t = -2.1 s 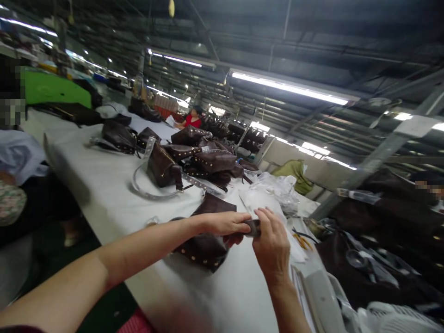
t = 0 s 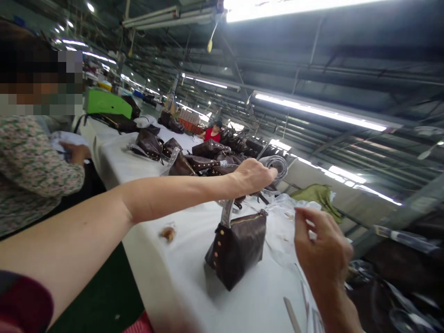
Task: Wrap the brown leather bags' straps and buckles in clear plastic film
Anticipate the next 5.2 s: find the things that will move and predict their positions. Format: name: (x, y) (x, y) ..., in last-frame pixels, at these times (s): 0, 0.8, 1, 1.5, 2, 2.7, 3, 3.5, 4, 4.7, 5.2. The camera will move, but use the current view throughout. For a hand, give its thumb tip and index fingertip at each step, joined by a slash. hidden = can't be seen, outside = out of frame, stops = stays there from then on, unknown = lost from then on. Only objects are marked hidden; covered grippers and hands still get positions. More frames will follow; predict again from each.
brown leather bag with plastic-wrapped strap: (238, 246) (241, 256) (243, 258) (240, 250) (238, 250) (245, 250) (246, 244) (237, 252) (225, 256) (223, 272) (226, 279)
left hand: (265, 173)/(267, 175) (286, 191)/(317, 182) (276, 218)/(306, 183) (263, 213)/(280, 203) (275, 212)/(267, 209) (287, 210)/(281, 206) (280, 204)/(273, 203) (269, 201)/(267, 201) (246, 179)/(242, 180) (270, 215)/(260, 212) (271, 229)/(261, 225)
right hand: (299, 214)/(295, 210) (308, 179)/(308, 183) (303, 190)/(303, 183) (297, 198)/(299, 191) (298, 205)/(295, 199) (294, 205)/(287, 201) (287, 220)/(279, 212) (270, 215)/(264, 220) (278, 229)/(277, 225) (268, 265)/(258, 250) (275, 263)/(267, 251)

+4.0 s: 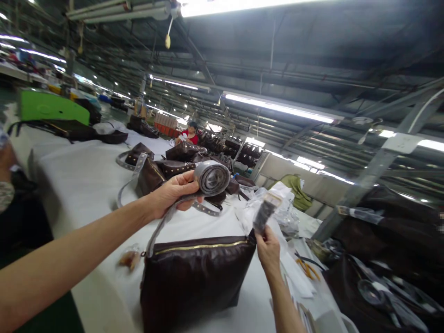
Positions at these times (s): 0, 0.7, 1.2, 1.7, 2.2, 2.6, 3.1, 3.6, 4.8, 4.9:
brown leather bag with plastic-wrapped strap: (196, 280) (192, 306) (195, 315) (199, 319) (196, 324) (199, 326) (198, 326) (201, 323) (199, 307) (199, 305)
left hand: (204, 184)/(204, 185) (234, 224)/(228, 220) (238, 240)/(231, 235) (230, 290)/(232, 269) (222, 302)/(230, 288) (222, 290)/(227, 289) (246, 292)/(240, 290) (245, 282)/(234, 292) unknown
right hand: (255, 231)/(255, 225) (247, 276)/(235, 261) (253, 274)/(245, 261) (262, 270)/(249, 253) (257, 282)/(235, 251) (257, 286)/(234, 248) (270, 296)/(244, 248) (254, 313)/(262, 303) (250, 298)/(245, 277) (251, 297)/(244, 276)

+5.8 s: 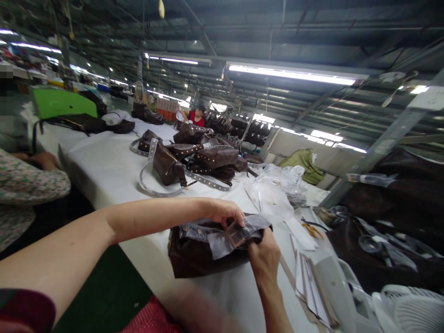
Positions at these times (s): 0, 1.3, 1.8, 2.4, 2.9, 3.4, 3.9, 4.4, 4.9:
brown leather bag with plastic-wrapped strap: (215, 245) (211, 242) (210, 241) (208, 241) (214, 241) (216, 243) (214, 244) (215, 238) (208, 235)
left hand: (242, 228)/(244, 226) (237, 226)/(236, 220) (236, 225)/(234, 220) (234, 219)/(234, 210) (225, 215)/(238, 213) (236, 223)/(243, 213) (246, 208)/(245, 216) (244, 206)/(241, 214) (242, 208)/(242, 211)
right hand: (255, 235)/(254, 231) (252, 224)/(256, 221) (248, 220)/(259, 205) (246, 213)/(242, 201) (257, 207)/(251, 193) (256, 211)/(251, 197) (253, 210)/(245, 197) (260, 213)/(274, 205) (241, 208)/(245, 205)

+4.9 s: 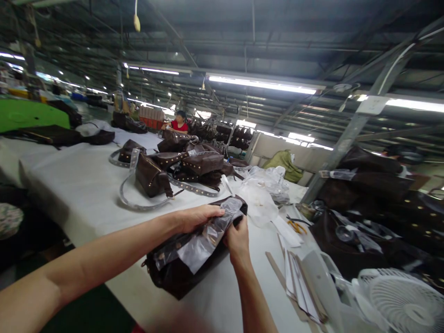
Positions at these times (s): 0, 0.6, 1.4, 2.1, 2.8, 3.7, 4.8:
left hand: (227, 215)/(228, 218) (222, 216)/(223, 220) (218, 210)/(219, 216) (228, 222)/(229, 226) (230, 228)/(229, 230) (231, 215)/(230, 227) (231, 215)/(230, 226)
right hand: (227, 215)/(232, 211) (227, 212)/(228, 213) (267, 259)/(265, 252) (308, 249)/(305, 249) (239, 212)/(245, 219) (240, 202)/(248, 209) (238, 201)/(244, 207)

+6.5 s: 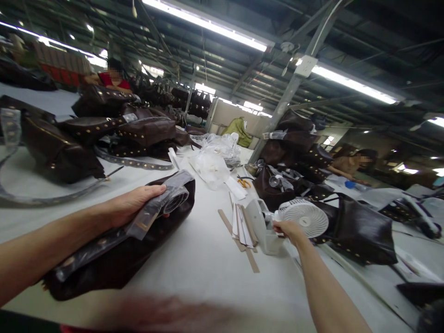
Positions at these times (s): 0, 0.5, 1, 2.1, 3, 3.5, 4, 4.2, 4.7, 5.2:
brown leather bag with plastic-wrapped strap: (125, 240) (138, 232) (138, 237) (125, 239) (127, 233) (129, 230) (136, 228) (134, 229) (135, 229) (138, 231)
brown cardboard strip: (231, 229) (231, 229) (231, 229) (231, 229) (229, 228) (227, 227) (218, 238) (216, 239) (212, 238) (184, 246)
white paper strip: (235, 222) (235, 222) (235, 222) (235, 222) (235, 222) (235, 222) (235, 222) (235, 222) (235, 222) (228, 208)

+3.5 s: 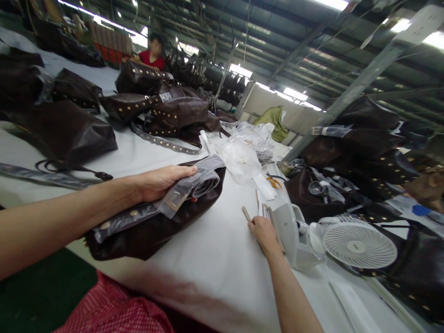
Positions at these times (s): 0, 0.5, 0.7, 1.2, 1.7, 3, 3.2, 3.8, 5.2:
brown leather bag with plastic-wrapped strap: (158, 211) (164, 210) (162, 210) (163, 211) (166, 213) (156, 223) (158, 223) (161, 223) (161, 223)
brown cardboard strip: (253, 227) (245, 239) (243, 240) (242, 240) (219, 249) (219, 249) (219, 249) (219, 249) hidden
white paper strip: (259, 203) (259, 203) (259, 203) (259, 203) (255, 207) (200, 208) (194, 205) (194, 200) (190, 201)
left hand: (200, 171)/(202, 183) (201, 171)/(203, 183) (201, 171)/(203, 182) (199, 171)/(202, 183) (201, 170)/(201, 183) (201, 184)/(197, 196) (203, 187)/(199, 199) (206, 191)/(203, 202) (211, 190)/(207, 198)
right hand: (251, 224)/(250, 226) (243, 232)/(243, 236) (244, 230)/(244, 235) (241, 227)/(244, 233) (258, 215)/(253, 210) (198, 198)/(207, 197) (205, 194)/(217, 197) (208, 198)/(220, 202) (209, 185)/(215, 200)

